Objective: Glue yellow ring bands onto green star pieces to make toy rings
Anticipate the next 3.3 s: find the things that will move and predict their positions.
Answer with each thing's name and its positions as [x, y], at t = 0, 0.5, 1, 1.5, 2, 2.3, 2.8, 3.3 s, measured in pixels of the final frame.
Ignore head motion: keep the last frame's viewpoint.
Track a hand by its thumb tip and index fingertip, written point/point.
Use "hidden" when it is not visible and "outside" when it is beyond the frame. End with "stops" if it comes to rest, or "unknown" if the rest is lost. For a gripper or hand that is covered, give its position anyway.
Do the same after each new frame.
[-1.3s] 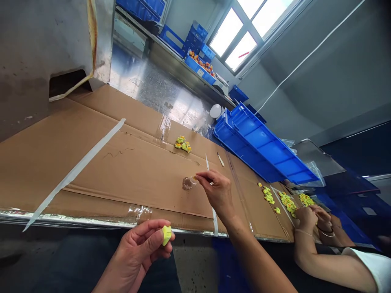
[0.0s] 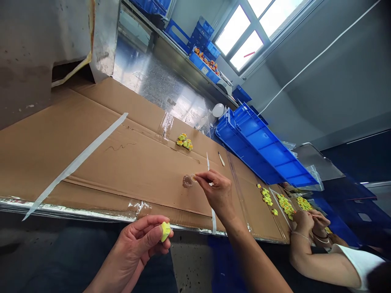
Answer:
green star piece: [166, 231] [171, 227] [173, 227] [172, 228] [179, 222] [176, 231] [173, 233] [173, 231]
yellow ring band: [195, 177] [207, 175] [201, 177] [200, 179] [211, 201] [190, 222] [182, 225] [180, 224]
left hand: [164, 224]/[169, 220] [172, 225]/[173, 215] [175, 224]/[174, 216] [174, 225]/[174, 217] [180, 223]/[179, 211] [176, 231]/[179, 217] [169, 223]/[177, 222] [169, 223]/[177, 221]
right hand: [197, 175]/[195, 180] [210, 170]/[209, 173] [203, 173]/[202, 175] [202, 175]/[202, 178] [213, 195]/[214, 196] [193, 217]/[194, 219] [186, 220]/[185, 223] [183, 219]/[182, 221]

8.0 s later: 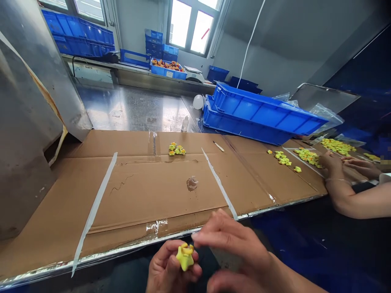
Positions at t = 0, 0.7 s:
yellow ring band: [193, 273] [178, 244]
right hand: [212, 282]/[194, 240] [197, 242]/[188, 241]

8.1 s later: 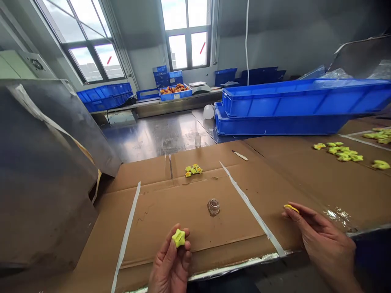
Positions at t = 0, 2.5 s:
green star piece: [179, 238] [196, 270]
yellow ring band: [291, 208] [245, 239]
left hand: [184, 241]/[177, 227] [197, 268]/[196, 255]
right hand: [290, 208]/[291, 203] [246, 237]/[246, 234]

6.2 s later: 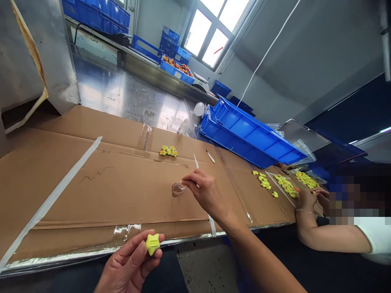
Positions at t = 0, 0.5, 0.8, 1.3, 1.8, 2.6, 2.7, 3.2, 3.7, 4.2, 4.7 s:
green star piece: [153, 243] [152, 244] [152, 244] [152, 244] [152, 244] [164, 239] [165, 239] [163, 244] [164, 245] stops
yellow ring band: [183, 182] [181, 183] [181, 183] [180, 184] [180, 186] [201, 192] [200, 198] [173, 236] [167, 236] [167, 236] [166, 240]
right hand: [185, 180]/[181, 183] [184, 180]/[181, 183] [183, 180]/[180, 183] [183, 181]/[180, 184] [184, 182]/[179, 187] [202, 188]/[201, 190] [201, 193]/[200, 195] [176, 234]/[175, 230] [167, 235]/[168, 231] [168, 234]/[167, 233] [168, 239]/[165, 239]

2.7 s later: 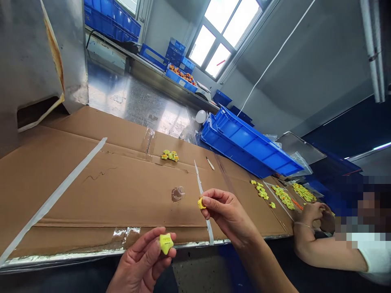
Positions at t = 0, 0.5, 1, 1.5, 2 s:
green star piece: [166, 243] [163, 248] [164, 249] stops
yellow ring band: [202, 203] [175, 239] [168, 239] [168, 239] [166, 244]
left hand: [170, 242]/[165, 229] [168, 250]/[165, 232] [165, 253]/[164, 235] stops
right hand: [203, 199]/[201, 200] [178, 237]/[177, 233] [169, 238]/[169, 234] [169, 237]/[168, 236] [169, 243]/[165, 243]

